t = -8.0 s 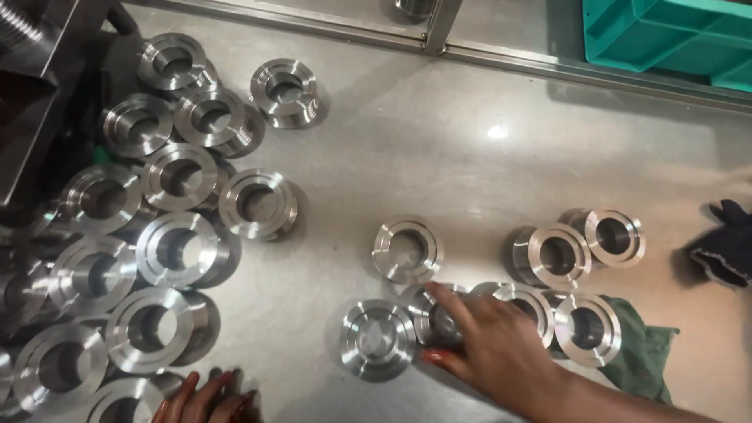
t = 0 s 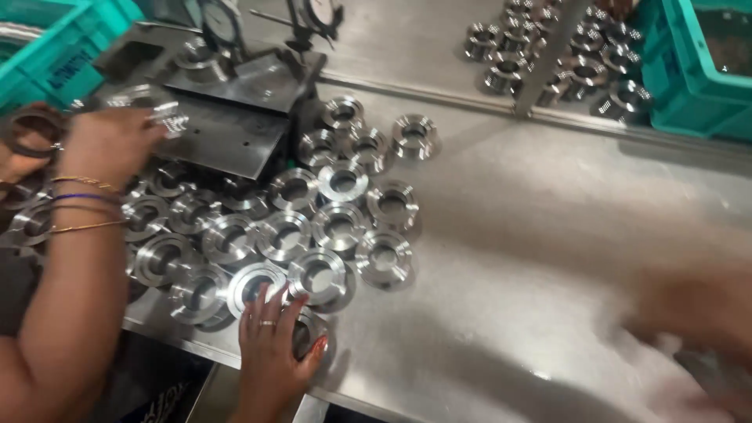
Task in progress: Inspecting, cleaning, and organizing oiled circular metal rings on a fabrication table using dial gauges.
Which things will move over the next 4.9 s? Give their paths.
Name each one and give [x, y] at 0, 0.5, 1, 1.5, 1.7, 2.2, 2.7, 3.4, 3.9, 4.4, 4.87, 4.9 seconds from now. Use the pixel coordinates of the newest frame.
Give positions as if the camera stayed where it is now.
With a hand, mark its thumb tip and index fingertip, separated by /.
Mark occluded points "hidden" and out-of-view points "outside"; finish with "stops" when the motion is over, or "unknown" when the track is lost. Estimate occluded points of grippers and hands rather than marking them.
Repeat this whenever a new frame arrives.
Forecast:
grooved steel ring: [414, 135] [414, 135] [414, 135] [449, 162] [457, 177] [491, 205] [502, 206] [539, 270] [539, 274] [537, 271] stops
grooved steel ring: [392, 204] [392, 204] [392, 204] [392, 204] [439, 249] [469, 288] [460, 281] stops
grooved steel ring: [365, 149] [365, 149] [382, 157] [403, 179] [409, 200] [441, 226] [454, 224] stops
grooved steel ring: [317, 278] [317, 278] [341, 284] [370, 269] [384, 270] [402, 263] [411, 247] [407, 246] stops
grooved steel ring: [383, 256] [383, 256] [383, 256] [383, 256] [446, 311] [472, 352] [445, 336] stops
grooved steel ring: [343, 115] [343, 115] [370, 124] [403, 144] [406, 160] [432, 184] [439, 180] stops
grooved steel ring: [257, 291] [267, 308] [286, 319] [315, 297] [326, 287] [342, 274] [349, 253] stops
grooved steel ring: [302, 334] [325, 346] [350, 350] [381, 320] [386, 321] [390, 322] [381, 302] stops
left hand: [320, 338]/[306, 304] [358, 345]/[322, 301] [386, 344]/[344, 295] [415, 323]/[370, 275] [427, 336]/[378, 279] [439, 367]/[404, 269] [449, 303]/[423, 250] outside [250, 296]/[247, 281] [480, 311]/[490, 288] [508, 239]/[509, 231] [508, 241]/[509, 233]
right hand: [633, 378]/[563, 259] [340, 163]/[333, 125] [347, 168]/[361, 130] [376, 193]/[390, 151] [383, 213]/[395, 172] [418, 246]/[433, 200] [500, 225]/[500, 210] [519, 288]/[536, 279] [505, 285]/[528, 283] [512, 287]/[527, 273] [530, 290]/[551, 240] [516, 296]/[540, 242]

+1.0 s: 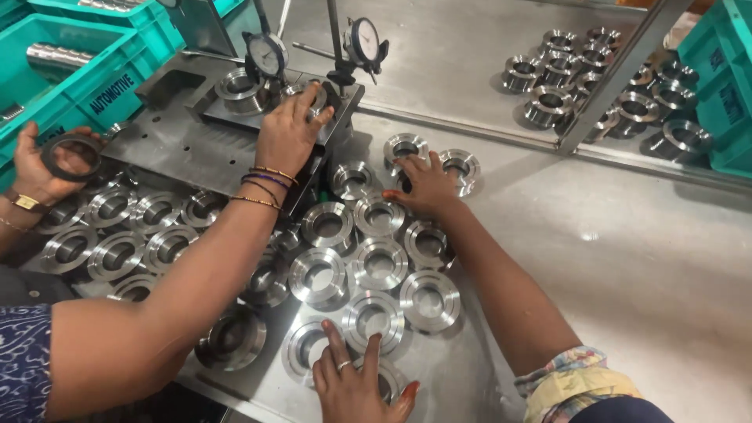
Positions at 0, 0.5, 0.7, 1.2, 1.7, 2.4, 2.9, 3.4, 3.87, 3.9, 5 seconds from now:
grooved steel ring: [457, 172] [487, 197] [496, 214] [533, 246] [543, 246] [583, 318] [583, 322] [582, 321] [583, 322] [587, 320] [633, 346]
grooved steel ring: [430, 243] [430, 243] [474, 288] [505, 332] [495, 322] stops
grooved steel ring: [417, 187] [438, 211] [443, 233] [476, 262] [490, 260] stops
grooved steel ring: [372, 321] [403, 308] [417, 309] [436, 302] [444, 283] [440, 281] stops
grooved steel ring: [429, 300] [429, 300] [483, 361] [509, 407] [478, 384] stops
grooved steel ring: [407, 154] [439, 175] [441, 192] [467, 217] [474, 211] stops
grooved steel ring: [315, 350] [345, 331] [356, 321] [372, 307] [380, 286] stops
grooved steel ring: [376, 385] [411, 358] [415, 359] [419, 361] [410, 339] stops
left hand: [415, 386]/[374, 329] [447, 368]/[402, 312] [460, 383]/[410, 317] [472, 419]/[437, 308] [484, 348]/[457, 288] outside [281, 324]/[279, 308] [518, 361]/[529, 336] [550, 284]/[551, 275] [549, 286]/[551, 277] [596, 401]/[607, 374]
right hand: [381, 197]/[396, 159] [409, 225]/[426, 182] [417, 247]/[430, 204] [452, 284]/[469, 235] [540, 266]/[541, 248] [559, 334]/[579, 326] [544, 330]/[569, 330] [552, 335]/[569, 321] [575, 342]/[600, 291] [559, 347]/[587, 292] [654, 327]/[591, 299]

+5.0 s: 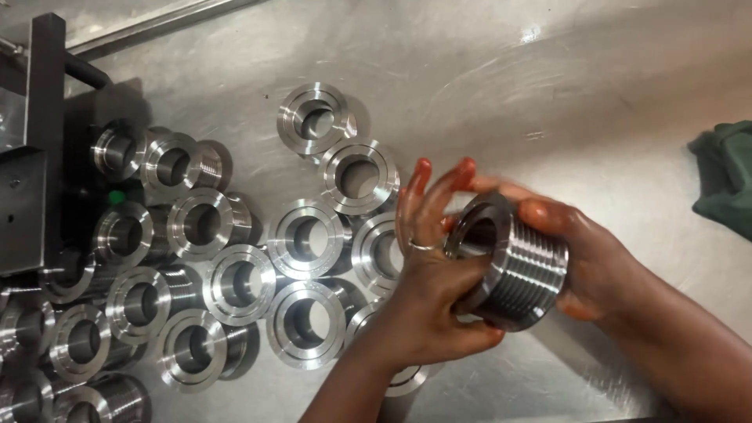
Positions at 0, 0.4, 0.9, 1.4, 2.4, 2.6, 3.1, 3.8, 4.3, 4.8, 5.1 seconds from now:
grooved steel ring: [509, 262] [507, 270] [495, 262] [450, 262] [522, 126] stops
grooved steel ring: [385, 253] [385, 253] [385, 253] [385, 253] [444, 236] [466, 265] [486, 263] [493, 266] [430, 247] [451, 251] [467, 216]
grooved steel ring: [358, 177] [358, 177] [358, 177] [358, 177] [358, 177] [358, 177] [358, 177] [358, 177] [358, 177] [358, 177] [362, 193]
left hand: [503, 328]/[502, 292] [499, 329]/[503, 285] [533, 352]/[509, 244] [374, 224]/[452, 200] [476, 273]/[443, 262] [507, 317]/[478, 257] [501, 332]/[493, 282] [509, 342]/[498, 262] [360, 227]/[432, 203] [386, 226]/[447, 220] [393, 223]/[353, 189]
right hand: [534, 207]/[462, 192] [530, 209]/[462, 210] [533, 223]/[472, 177] [511, 323]/[542, 240] [501, 220]/[518, 149] [442, 325]/[477, 217] [468, 315]/[505, 169] [545, 207]/[473, 206] [446, 357]/[461, 303] [456, 327]/[446, 269] [470, 261]/[458, 231]

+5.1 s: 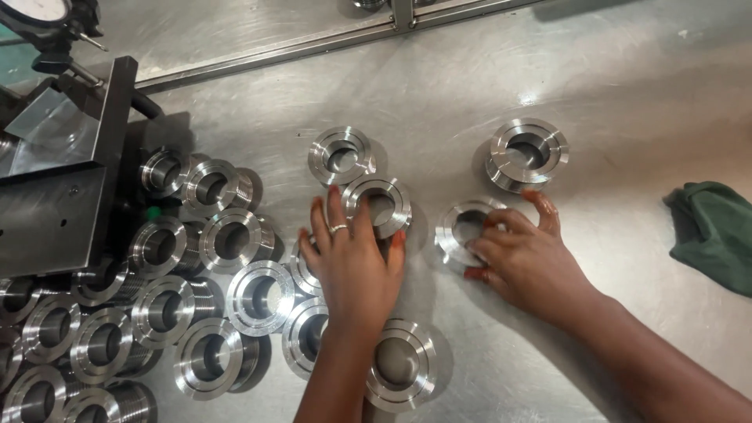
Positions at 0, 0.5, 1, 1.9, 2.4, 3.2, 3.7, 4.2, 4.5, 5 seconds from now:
grooved steel ring: [472, 234] [500, 181] stops
grooved steel ring: [377, 208] [426, 242] [496, 268] [504, 278] [486, 271] [467, 274] [545, 200] [596, 189] stops
grooved steel ring: [322, 261] [322, 261] [322, 261] [322, 261] [322, 261] [322, 261] [328, 254] [460, 263] [496, 279] [496, 282]
left hand: [407, 233]/[372, 201] [437, 240]/[422, 233] [498, 326]/[493, 284] [504, 342]/[496, 308] [520, 328]/[500, 244] [417, 246]/[455, 224] [354, 235]/[318, 269] [481, 300]/[467, 272] [500, 338]/[492, 309] [515, 337]/[503, 298]
right hand: [474, 274]/[464, 246] [498, 223]/[504, 189] [479, 314]/[514, 203] [567, 261]/[492, 211] [510, 233]/[480, 221] [485, 388]/[490, 334] [538, 229]/[574, 221] [527, 257]/[563, 167] [478, 319]/[521, 204] [469, 333]/[504, 233]

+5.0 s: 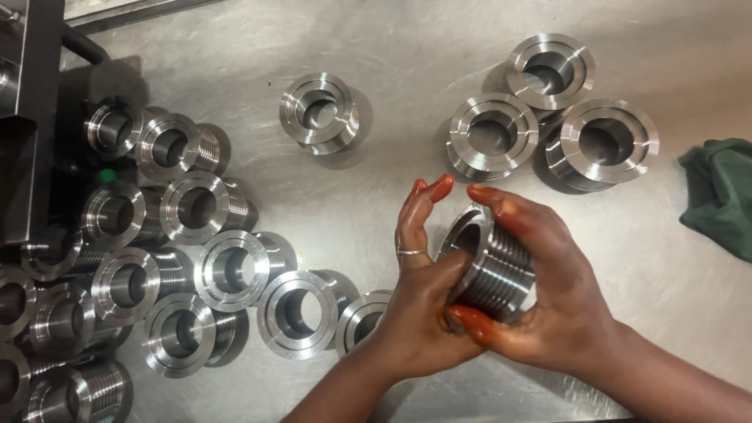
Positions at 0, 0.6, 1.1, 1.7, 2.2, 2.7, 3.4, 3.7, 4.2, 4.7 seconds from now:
grooved steel ring: [550, 74] [550, 74] [550, 74] [550, 74] [550, 74] [545, 91] outside stops
grooved steel ring: [492, 137] [492, 137] [492, 137] [492, 137] [492, 137] [462, 124] [478, 12] stops
grooved steel ring: [603, 143] [603, 143] [603, 143] [603, 143] [603, 143] [623, 141] [638, 37] stops
grooved steel ring: [486, 266] [492, 267] [462, 229] [445, 293] [510, 249] [523, 173] [549, 48] stops
grooved steel ring: [375, 330] [375, 330] [375, 330] [375, 330] [375, 330] [375, 330] [417, 235] [477, 244] [490, 261] [490, 263]
left hand: [507, 322]/[496, 279] [499, 322]/[494, 288] [399, 234]/[420, 210] [354, 227]/[449, 192] [380, 229]/[376, 191] [403, 339]/[384, 304] [477, 303]/[442, 251] [517, 301]/[500, 256] [517, 311]/[507, 267] [521, 312]/[511, 259]
right hand: [455, 324]/[498, 207] [464, 306]/[491, 201] [473, 270]/[528, 171] outside/[468, 344] [483, 301]/[492, 264] [470, 205]/[479, 131] [500, 257]/[514, 94] [466, 308]/[492, 177] [473, 298]/[491, 183] [481, 302]/[493, 181]

